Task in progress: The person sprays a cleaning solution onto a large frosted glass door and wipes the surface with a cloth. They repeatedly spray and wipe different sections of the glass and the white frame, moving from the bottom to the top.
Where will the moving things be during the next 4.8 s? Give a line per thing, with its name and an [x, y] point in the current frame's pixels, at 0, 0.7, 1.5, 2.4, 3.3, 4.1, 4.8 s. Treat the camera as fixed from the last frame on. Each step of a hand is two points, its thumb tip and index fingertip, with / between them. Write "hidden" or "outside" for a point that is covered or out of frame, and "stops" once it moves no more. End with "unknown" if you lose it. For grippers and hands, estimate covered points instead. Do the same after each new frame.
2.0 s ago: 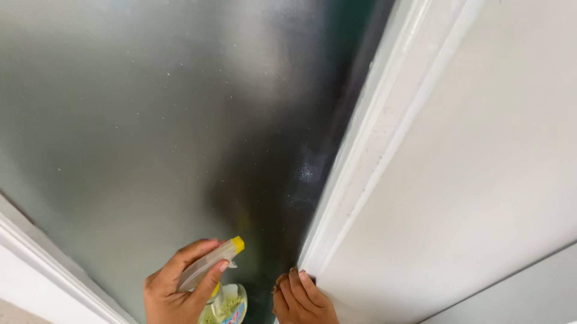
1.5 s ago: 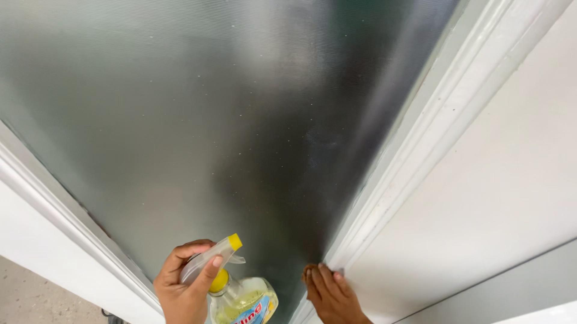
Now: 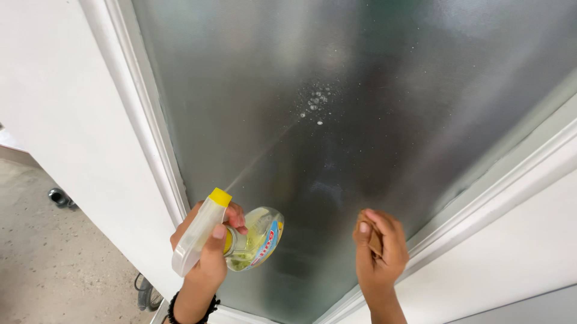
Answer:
clear spray bottle with yellow nozzle: [237, 240] [176, 253] [158, 274] [155, 259] [170, 256] [145, 259] [157, 243]
small brown cloth: [371, 236] [213, 160] [198, 131] [162, 62] [170, 129] [154, 152] [281, 62]
left hand: [222, 221]/[233, 211] [159, 225]/[168, 217] [137, 244]/[145, 233] [134, 225]/[145, 218] [152, 221]/[162, 217] [116, 226]/[125, 220] [143, 204]/[155, 201]
right hand: [364, 225]/[368, 214] [208, 181]/[185, 159] [205, 159]/[172, 138] [169, 104]/[150, 80] [172, 158]/[159, 137] [162, 179]/[144, 158] [260, 99]/[260, 69]

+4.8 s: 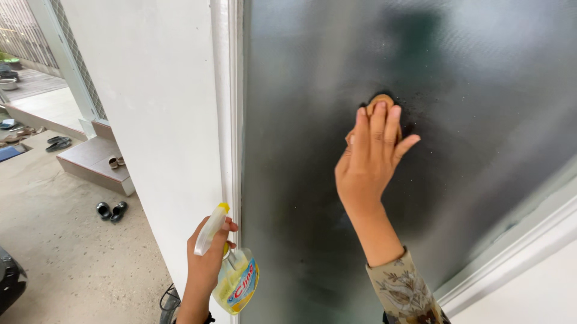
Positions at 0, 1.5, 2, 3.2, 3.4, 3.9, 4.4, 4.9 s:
clear spray bottle with yellow nozzle: [231, 262] [330, 312] outside outside outside outside outside outside
small brown cloth: [379, 112] [510, 249] outside outside outside outside outside outside
left hand: [225, 223]/[232, 220] [339, 275]/[340, 273] [374, 291]/[373, 289] [400, 311]/[398, 308] [406, 312]/[406, 308] [417, 314]/[416, 310] [430, 314]/[432, 309] [458, 318]/[458, 315]
right hand: [351, 142]/[358, 117] [477, 257]/[513, 247] outside outside outside outside outside outside

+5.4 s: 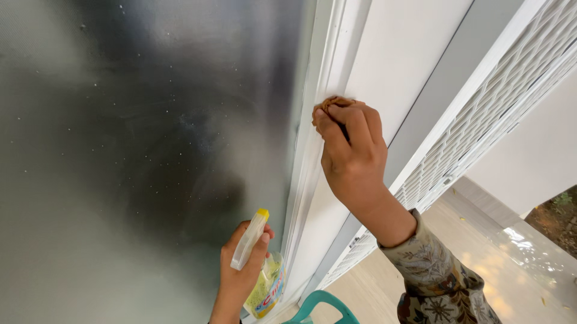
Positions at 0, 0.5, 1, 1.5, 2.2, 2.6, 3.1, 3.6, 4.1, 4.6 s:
clear spray bottle with yellow nozzle: [263, 270] [264, 268] [256, 260] [246, 238] [232, 156] [212, 111] [176, 91] [174, 80] [129, 60] [101, 58]
small brown cloth: [332, 106] [313, 166] [303, 144] [328, 24] outside outside outside outside outside outside
left hand: [266, 234]/[268, 229] [265, 230]/[268, 224] [255, 224]/[260, 216] [247, 195]/[251, 187] [247, 58]/[251, 46] outside outside outside outside outside
right hand: [321, 118]/[321, 116] [306, 172]/[302, 168] [279, 142]/[285, 149] [305, 39]/[308, 43] outside outside outside outside outside outside

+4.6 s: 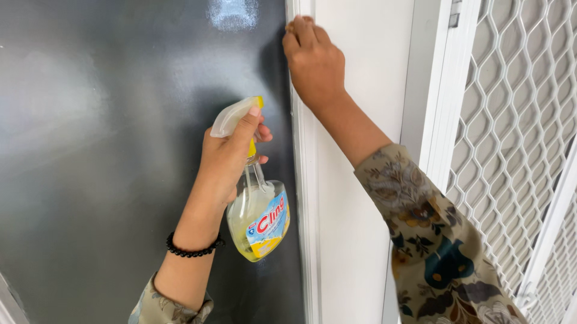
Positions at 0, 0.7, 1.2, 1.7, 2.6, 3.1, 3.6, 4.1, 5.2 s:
clear spray bottle with yellow nozzle: [255, 184] [299, 87] [283, 135] [271, 133] [223, 126] [191, 129] [74, 148] [20, 174] outside
small brown cloth: [295, 25] [351, 1] outside outside hidden hidden hidden outside outside
left hand: [256, 106]/[264, 116] outside [295, 38]/[298, 49] [285, 38]/[287, 46] [218, 18]/[229, 39] [175, 16]/[188, 42] [19, 7]/[50, 38] outside outside
right hand: [295, 37]/[292, 35] [355, 13]/[352, 5] outside outside outside outside outside outside outside

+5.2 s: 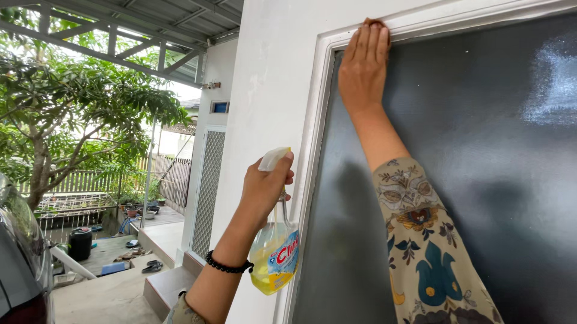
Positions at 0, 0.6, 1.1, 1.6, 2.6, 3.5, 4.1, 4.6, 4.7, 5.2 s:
clear spray bottle with yellow nozzle: [276, 225] [276, 229] [305, 239] [294, 229] [276, 228] [270, 233] [271, 248] [274, 257] stops
small brown cloth: [373, 25] [303, 49] [340, 65] [330, 56] [309, 89] [303, 132] [323, 113] [320, 133] [327, 102] [318, 198]
left hand: [290, 157]/[292, 165] [286, 164]/[288, 170] [329, 169]/[326, 183] [310, 164]/[309, 171] [291, 162]/[292, 168] [286, 164]/[285, 176] [291, 181]/[291, 193] [290, 189]/[289, 196] stops
right hand: [352, 57]/[357, 34] [303, 80]/[295, 53] [341, 65]/[342, 57] [336, 57]/[336, 51] [312, 94]/[309, 94] [307, 130]/[304, 135] [327, 113]/[327, 111] [325, 131]/[325, 132] [331, 98]/[330, 99] [310, 218]/[315, 196]

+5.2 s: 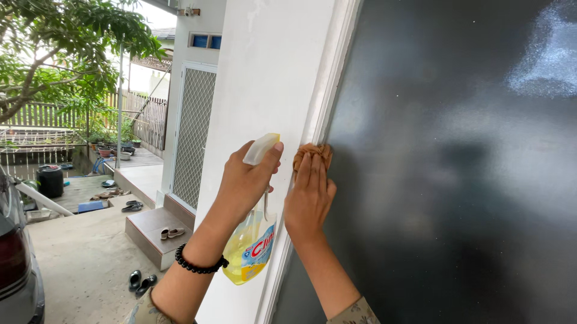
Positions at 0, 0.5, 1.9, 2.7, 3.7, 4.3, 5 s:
clear spray bottle with yellow nozzle: [255, 216] [254, 207] [231, 243] [266, 242] [256, 251] [258, 237] [257, 239]
small brown cloth: [312, 155] [312, 111] [294, 135] [311, 202] [308, 172] [294, 149] [315, 103]
left hand: [280, 144]/[278, 155] [279, 142]/[277, 147] [254, 180]/[254, 184] [288, 177]/[281, 196] [272, 195]/[273, 204] [274, 177]/[275, 186] [275, 179]/[276, 190]
right hand: [301, 176]/[309, 152] [297, 142]/[310, 113] [293, 141]/[297, 136] [309, 208]/[317, 201] [313, 166]/[314, 160] [296, 148]/[298, 147] [323, 95]/[323, 95]

